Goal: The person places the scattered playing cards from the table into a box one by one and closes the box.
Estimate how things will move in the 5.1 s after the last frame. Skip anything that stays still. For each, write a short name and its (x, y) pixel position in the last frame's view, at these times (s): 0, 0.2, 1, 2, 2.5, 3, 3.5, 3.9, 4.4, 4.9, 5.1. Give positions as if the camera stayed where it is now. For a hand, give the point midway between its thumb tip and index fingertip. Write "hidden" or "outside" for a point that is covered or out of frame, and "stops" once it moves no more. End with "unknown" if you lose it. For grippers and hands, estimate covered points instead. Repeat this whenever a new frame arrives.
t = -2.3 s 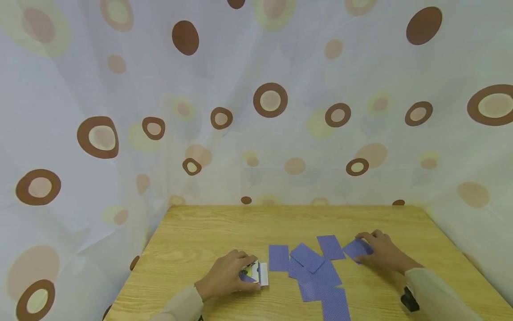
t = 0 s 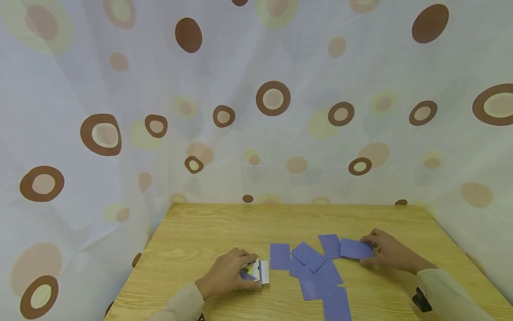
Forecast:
blue-backed playing card: (357, 250) (355, 250) (349, 252) (335, 257) (330, 260) (322, 261) (317, 260) (311, 261) (303, 261) (294, 263) (291, 263)
right hand: (361, 250) (360, 251) (353, 251) (339, 255) (335, 257) (328, 258) (323, 257) (317, 258) (309, 258) (300, 260) (297, 260)

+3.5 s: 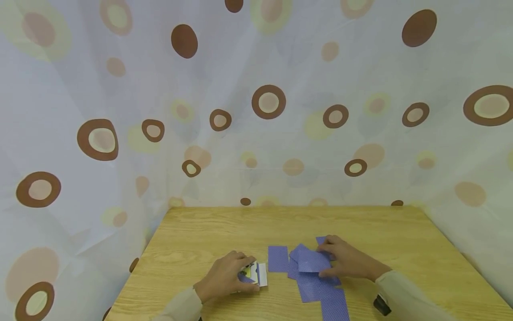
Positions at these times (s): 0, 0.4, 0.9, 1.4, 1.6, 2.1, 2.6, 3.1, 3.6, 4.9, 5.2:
blue-backed playing card: (314, 261) (308, 262) (300, 262) (292, 264) (289, 264) (281, 266) (275, 268) (273, 272) (267, 272) (260, 272) (260, 272)
right hand: (320, 259) (314, 259) (306, 260) (297, 261) (295, 261) (288, 262) (283, 265) (280, 267) (270, 267) (267, 274) (268, 275)

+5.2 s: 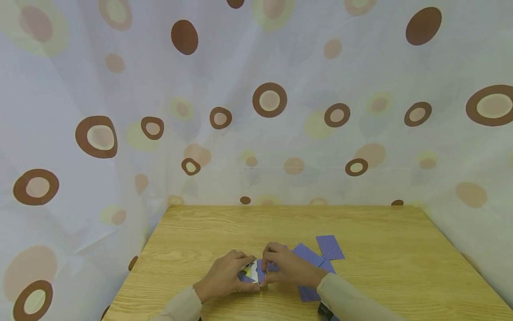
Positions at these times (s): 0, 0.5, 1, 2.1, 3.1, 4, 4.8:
right hand: (268, 274) (264, 270) (294, 252) (334, 248) (331, 250) (335, 246) (330, 247)

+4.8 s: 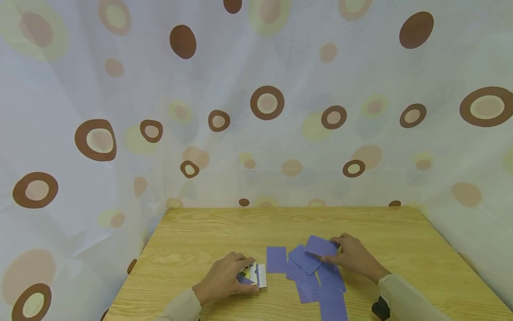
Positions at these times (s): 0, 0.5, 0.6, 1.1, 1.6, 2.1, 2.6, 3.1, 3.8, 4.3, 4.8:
blue-backed playing card: (321, 247) (318, 249) (318, 249) (311, 252) (308, 255) (304, 257) (298, 260) (293, 262) (284, 265) (278, 265) (275, 271)
right hand: (328, 248) (325, 249) (324, 250) (319, 251) (315, 254) (311, 255) (306, 256) (301, 259) (293, 262) (287, 261) (283, 267)

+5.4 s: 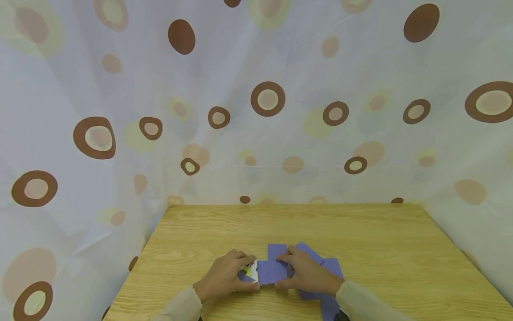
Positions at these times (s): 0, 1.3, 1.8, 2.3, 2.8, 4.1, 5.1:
blue-backed playing card: (272, 272) (263, 272) (260, 273) hidden hidden hidden hidden
right hand: (279, 266) (271, 267) (268, 273) (266, 266) (289, 255) (313, 254) (314, 252)

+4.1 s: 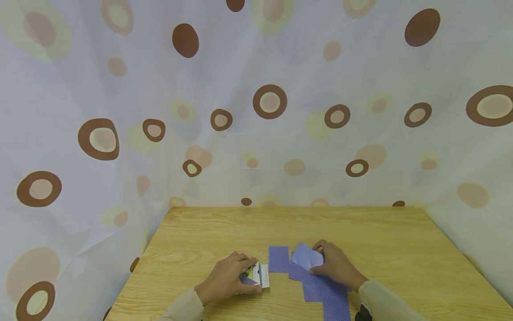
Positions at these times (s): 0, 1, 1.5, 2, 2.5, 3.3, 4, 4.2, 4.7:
blue-backed playing card: (308, 258) (308, 256) (308, 255) (306, 255) (303, 255) (298, 257) (294, 257) (292, 259) (287, 261)
right hand: (315, 256) (315, 254) (315, 253) (313, 253) (310, 253) (304, 253) (301, 255) (299, 256) (295, 258)

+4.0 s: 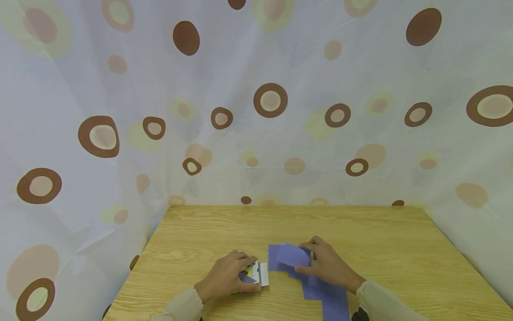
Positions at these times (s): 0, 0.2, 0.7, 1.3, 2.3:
blue-backed playing card: (293, 256) (291, 257) (287, 260) (282, 265) (275, 267)
right hand: (300, 253) (298, 255) (295, 257) (289, 261) (284, 263)

